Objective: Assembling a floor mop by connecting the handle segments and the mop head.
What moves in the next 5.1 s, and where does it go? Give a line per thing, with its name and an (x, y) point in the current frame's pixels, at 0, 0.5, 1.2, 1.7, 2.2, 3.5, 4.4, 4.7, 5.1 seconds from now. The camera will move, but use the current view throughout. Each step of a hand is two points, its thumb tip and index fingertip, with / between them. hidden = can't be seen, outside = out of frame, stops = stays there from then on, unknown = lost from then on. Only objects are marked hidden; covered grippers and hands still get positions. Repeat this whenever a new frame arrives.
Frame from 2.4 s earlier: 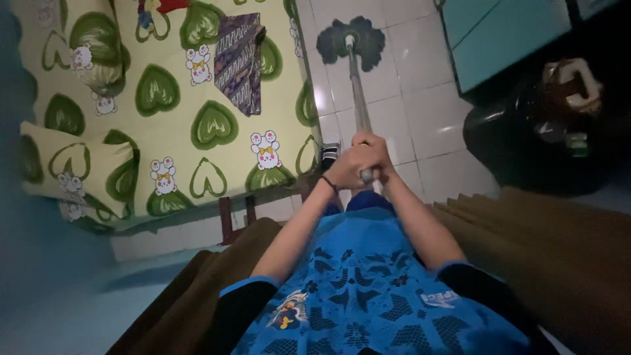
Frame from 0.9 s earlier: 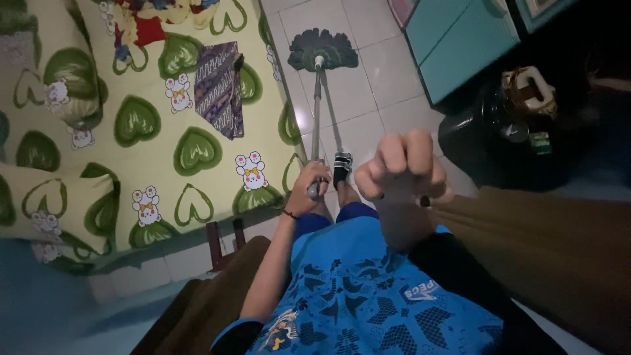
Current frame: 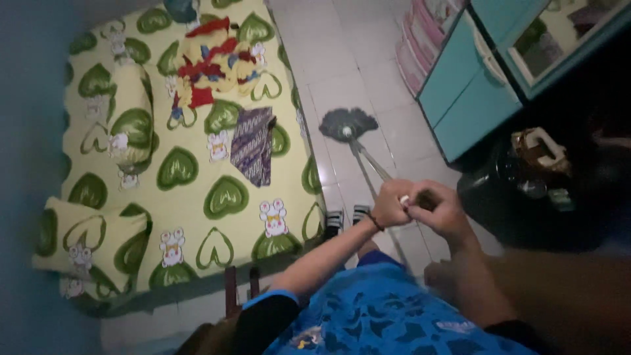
grey-handled floor mop with dark green head: (364, 155) (381, 176) (386, 158) (395, 183) (394, 144) (397, 150) (396, 127) (413, 154) (392, 116)
left hand: (417, 213)/(416, 199) (396, 219)/(394, 217) (373, 242)/(376, 232) (434, 247)/(435, 226) (410, 224)/(403, 193) (375, 278)/(377, 266) (368, 276)/(357, 277) (365, 257)/(358, 258) (360, 239)/(355, 236)
right hand: (406, 211)/(408, 206) (380, 245)/(381, 245) (361, 261)/(359, 261) (417, 241)/(419, 243) (424, 179)/(419, 180) (440, 201)/(441, 206) (441, 188)/(440, 192) (485, 196)/(485, 202) (436, 149)/(436, 150)

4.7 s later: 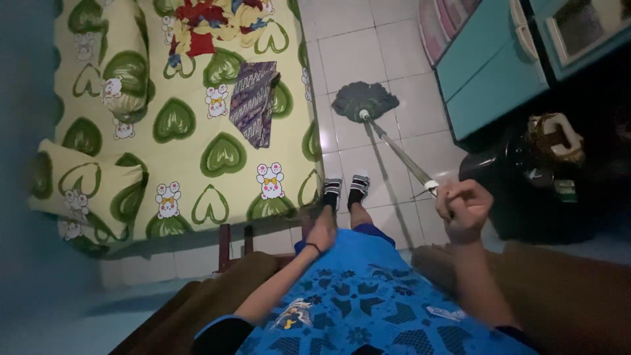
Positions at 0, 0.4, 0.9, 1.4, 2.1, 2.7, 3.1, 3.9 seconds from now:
grey-handled floor mop with dark green head: (383, 137) (368, 91) (359, 69) (364, 86) (351, 117) (351, 96) (352, 95) (349, 121)
left hand: (337, 233)/(330, 234) (333, 215)/(329, 212) (342, 218)/(342, 216) (349, 202)/(359, 195) (387, 199)/(390, 186) (364, 180)/(373, 172) (348, 201)/(361, 190) (360, 209)/(378, 206)
right hand: (451, 189)/(449, 195) (411, 132)/(412, 133) (384, 120)/(381, 121) (422, 121)/(418, 124) (365, 156)/(359, 158) (347, 152)/(349, 154) (347, 183)/(344, 181) (354, 176)/(349, 174)

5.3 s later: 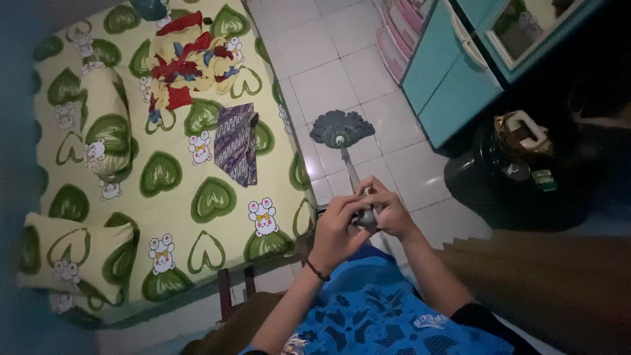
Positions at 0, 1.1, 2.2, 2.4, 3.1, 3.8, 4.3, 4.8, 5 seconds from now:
grey-handled floor mop with dark green head: (348, 162) (347, 158) (344, 104) (347, 97) (369, 144) (350, 116) (354, 110) (358, 134) (359, 146)
left hand: (372, 231)/(366, 203) (364, 222)/(363, 216) (369, 218)/(365, 197) (357, 232)/(359, 217) (367, 236)/(374, 217) (352, 228)/(361, 216) (352, 235)/(358, 219) (382, 226)/(391, 204) (393, 233)/(406, 217)
right hand: (359, 222)/(359, 209) (369, 241)/(365, 227) (347, 158)/(348, 152) (360, 165)/(362, 162) (429, 195)/(441, 190) (358, 162)/(364, 155) (362, 193)/(362, 188) (392, 198)/(394, 186) (386, 209)/(374, 194)

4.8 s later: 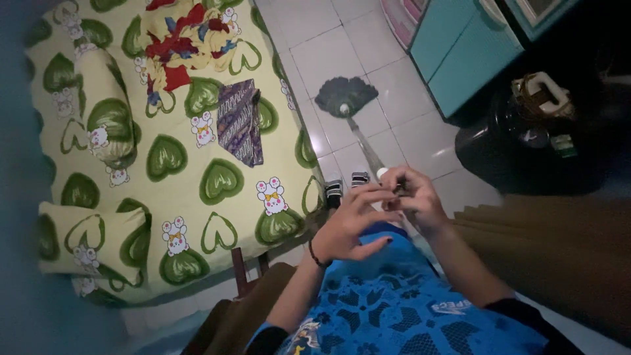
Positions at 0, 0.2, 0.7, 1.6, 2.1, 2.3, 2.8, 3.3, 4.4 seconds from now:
grey-handled floor mop with dark green head: (356, 130) (357, 145) (355, 150) (352, 160) (350, 157) (347, 146) (343, 132) (340, 158) (337, 126)
left hand: (384, 233)/(393, 211) (395, 238)/(409, 222) (378, 225)/(370, 224) (378, 231)/(369, 225) (387, 228)/(381, 227) (368, 211)/(360, 213) (364, 220)/(360, 216) (377, 235)/(377, 221) (359, 215)/(354, 201)
right hand: (394, 199)/(396, 186) (388, 215)/(374, 195) (369, 226)/(358, 202) (399, 229)/(397, 228) (366, 192)/(365, 186) (363, 199)/(362, 201) (368, 209)/(363, 206) (382, 225)/(378, 229) (366, 200)/(364, 205)

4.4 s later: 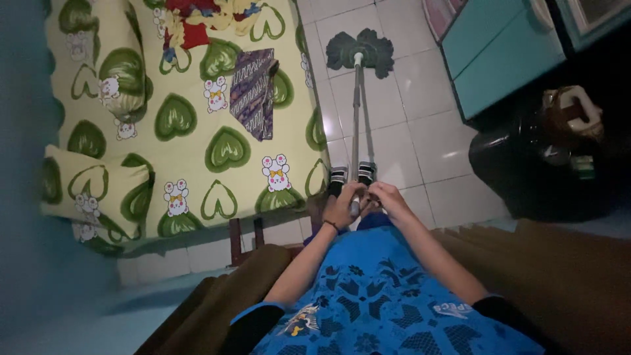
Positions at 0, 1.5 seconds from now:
left hand: (363, 203)/(361, 188) (357, 171)/(359, 153)
right hand: (372, 188)/(369, 193) (349, 177)/(346, 191)

